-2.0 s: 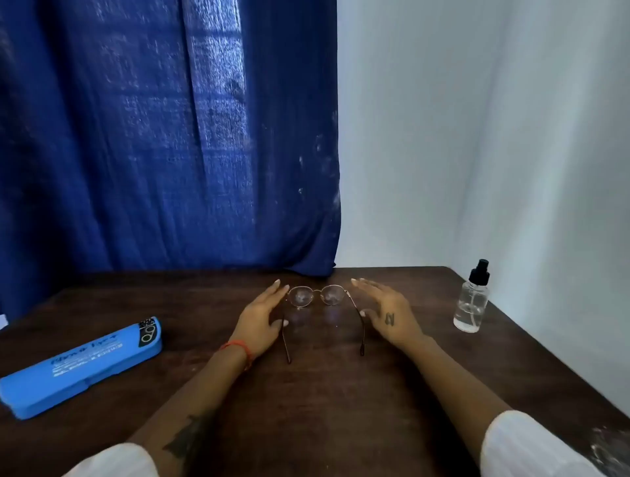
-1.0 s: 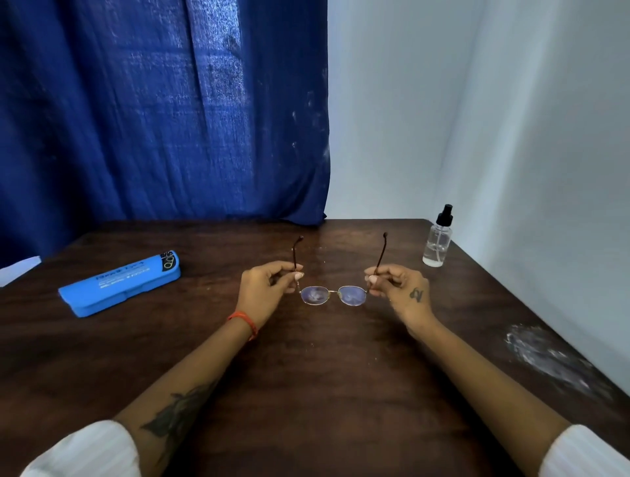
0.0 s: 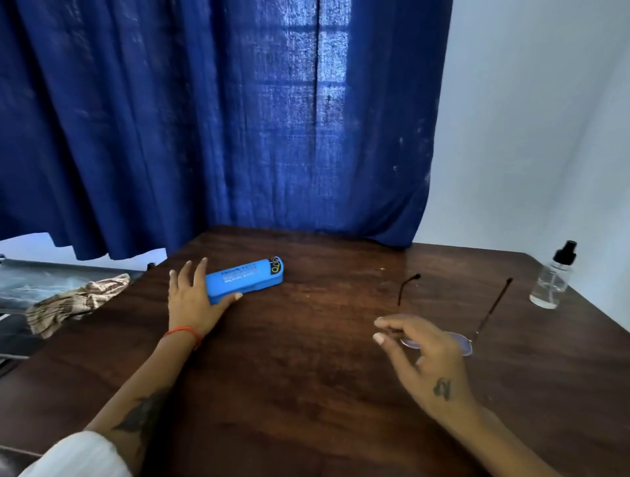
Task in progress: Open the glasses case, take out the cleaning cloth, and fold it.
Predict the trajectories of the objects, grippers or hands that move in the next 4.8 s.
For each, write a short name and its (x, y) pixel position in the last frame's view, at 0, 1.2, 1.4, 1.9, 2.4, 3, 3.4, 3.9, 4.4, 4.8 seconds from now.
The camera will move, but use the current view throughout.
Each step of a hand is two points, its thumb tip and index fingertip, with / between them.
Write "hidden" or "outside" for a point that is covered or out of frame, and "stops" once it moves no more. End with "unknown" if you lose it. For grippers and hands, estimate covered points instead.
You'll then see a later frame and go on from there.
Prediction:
blue glasses case: (239, 279) (314, 342) (315, 343) (310, 338) (301, 329) (292, 324) stops
yellow cleaning cloth: hidden hidden (296, 354) (296, 354) (290, 343) (383, 363) (401, 395) (392, 404) (390, 428) (397, 452)
left hand: (237, 295)/(203, 262) (296, 372)/(288, 324) (297, 380)/(288, 318) (295, 372)/(275, 293) (289, 361)/(271, 292) (275, 340)/(262, 290) (387, 376)/(384, 329) (374, 392)/(380, 399) (357, 380)/(358, 332) (368, 395)/(375, 385)
right hand: (378, 335)/(377, 324) (325, 362)/(312, 334) (325, 347)/(310, 324) (308, 306)/(301, 293) (306, 322)/(303, 321) (371, 319)/(365, 324) (371, 355)/(367, 348) (418, 337)/(419, 346) (372, 357)/(364, 352) (395, 392)/(385, 385)

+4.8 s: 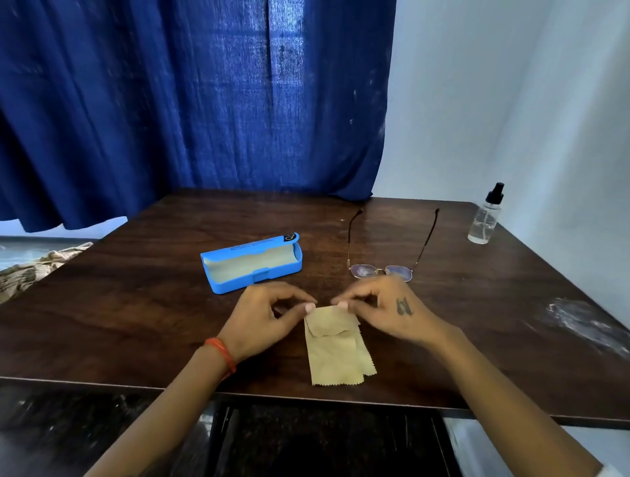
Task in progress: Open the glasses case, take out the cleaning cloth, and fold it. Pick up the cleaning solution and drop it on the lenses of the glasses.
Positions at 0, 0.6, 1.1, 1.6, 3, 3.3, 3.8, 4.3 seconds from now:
round metal-framed glasses: (381, 270) (381, 270) (381, 270) (381, 270) (381, 270) (395, 267) (388, 245) (393, 233)
yellow cleaning cloth: (337, 346) (335, 321) (335, 327) (363, 315) (376, 318) stops
clear spray bottle with black cap: (485, 216) (485, 216) (485, 216) (485, 216) (481, 212) (475, 213) (454, 239) (412, 237)
left hand: (314, 308)/(320, 300) (307, 298)/(322, 297) (325, 313)/(331, 289) (326, 306)/(351, 309) (368, 256)/(368, 249) (370, 253)/(371, 253) (362, 240)/(363, 235) (365, 231)/(366, 224)
right hand: (337, 304)/(330, 301) (355, 295)/(341, 297) (340, 316)/(331, 298) (396, 314)/(372, 312) (475, 209)/(503, 176) (473, 206)/(510, 175) (458, 216)/(478, 187) (394, 238)/(420, 196)

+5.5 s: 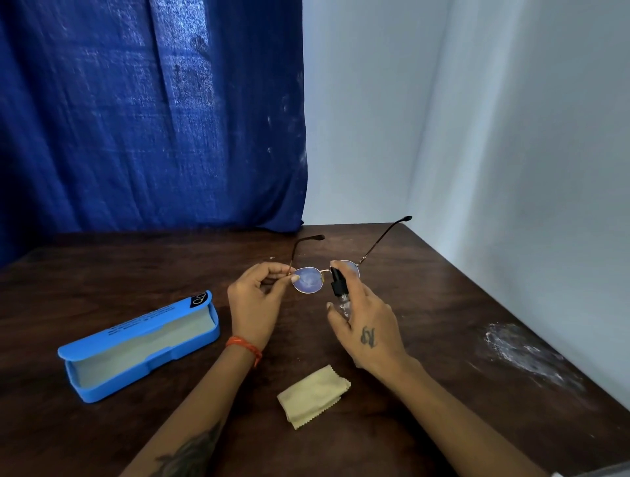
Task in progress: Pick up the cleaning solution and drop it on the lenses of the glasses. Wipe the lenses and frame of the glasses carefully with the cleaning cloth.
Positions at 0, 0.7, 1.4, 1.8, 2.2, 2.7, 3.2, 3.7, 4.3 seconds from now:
round metal-framed glasses: (327, 272) (319, 267) (317, 267) (319, 271) (317, 274) (313, 279) (312, 283) (318, 282) (316, 287)
yellow cleaning cloth: (313, 396) (313, 396) (313, 396) (313, 396) (313, 396) (310, 398) (313, 367) (299, 282) (300, 289)
clear spray bottle with black cap: (344, 300) (373, 295) (372, 290) (398, 280) (394, 289) stops
left hand: (293, 275)/(291, 266) (285, 271)/(283, 261) (285, 272)/(283, 262) (287, 276)/(285, 266) (285, 278)/(284, 268) (282, 280)/(282, 272) (285, 282)/(283, 275) (290, 284)/(290, 275) (288, 289)/(289, 278)
right hand: (326, 302)/(331, 258) (357, 287)/(369, 248) (349, 279)/(375, 239) (376, 274)/(413, 238) (365, 274)/(400, 235) (298, 395)/(286, 370) (305, 363)/(297, 349) (307, 294)/(304, 278) (302, 307)/(306, 291)

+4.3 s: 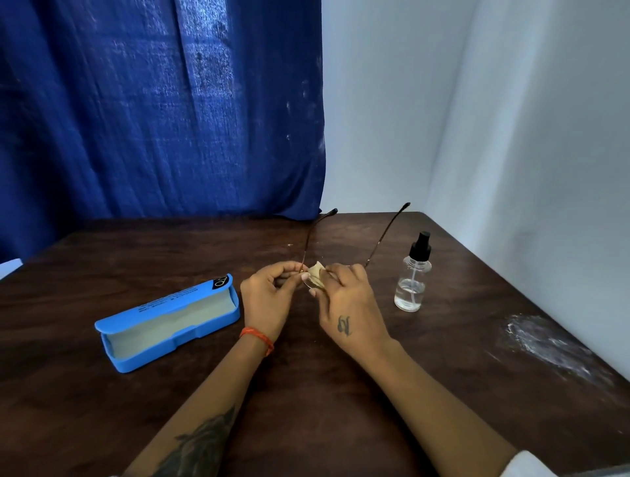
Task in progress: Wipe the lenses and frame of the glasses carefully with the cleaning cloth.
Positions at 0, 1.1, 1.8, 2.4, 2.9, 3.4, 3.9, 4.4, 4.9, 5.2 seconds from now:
round metal-framed glasses: (333, 272) (338, 273) (335, 267) (334, 272) (337, 274) (338, 272) (339, 274) (326, 268) (318, 272) (315, 275)
yellow cleaning cloth: (317, 274) (320, 280) (317, 278) (310, 268) (321, 281) (313, 260) (321, 278) (355, 257) (346, 261) (343, 263)
left hand: (306, 274)/(307, 264) (308, 270)/(308, 258) (306, 268)/(305, 256) (303, 267)/(302, 253) (309, 269)/(308, 256) (306, 268)/(307, 256) (303, 266)/(302, 256) (289, 256)/(285, 245) (315, 269)/(290, 253) (321, 278)/(309, 258)
right hand: (319, 292)/(323, 276) (319, 291)/(327, 285) (321, 288)/(314, 279) (310, 287)/(314, 265) (322, 289)/(319, 286) (324, 288)/(313, 270) (310, 290)/(316, 283) (358, 258)/(362, 253) (352, 260)/(355, 254) (348, 261)/(351, 257)

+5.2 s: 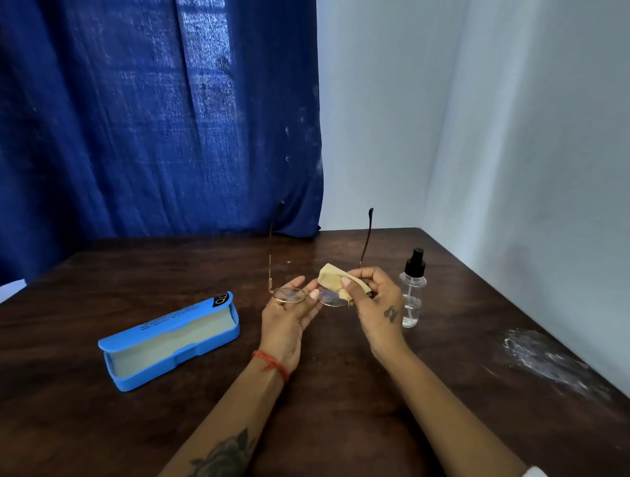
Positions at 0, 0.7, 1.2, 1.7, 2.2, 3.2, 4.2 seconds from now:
yellow cleaning cloth: (340, 280) (321, 290) (316, 293) (318, 288) (325, 291) (330, 299) (319, 297)
left hand: (319, 295)/(307, 275) (308, 287)/(300, 276) stops
right hand: (344, 278)/(348, 274) (325, 300)/(315, 292) (330, 303)/(311, 291) (329, 305)/(314, 287) (336, 305)/(324, 288) (337, 304)/(322, 297) (328, 304)/(311, 290)

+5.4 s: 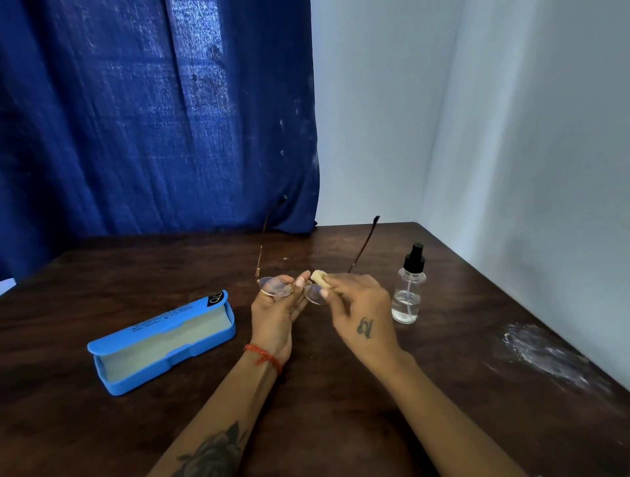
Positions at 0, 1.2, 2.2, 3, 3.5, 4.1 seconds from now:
yellow cleaning cloth: (321, 279) (317, 283) (331, 289) (318, 284) (317, 279) (342, 273)
left hand: (304, 282)/(296, 277) (303, 283)/(295, 275) (307, 281)/(303, 275) (306, 284)/(307, 283) (308, 283)/(308, 282) (302, 281)/(298, 282)
right hand: (322, 292)/(319, 277) (319, 308)/(314, 289) (321, 289)/(323, 283) (326, 299)/(313, 295) (334, 293)/(320, 281) (351, 278)/(345, 263)

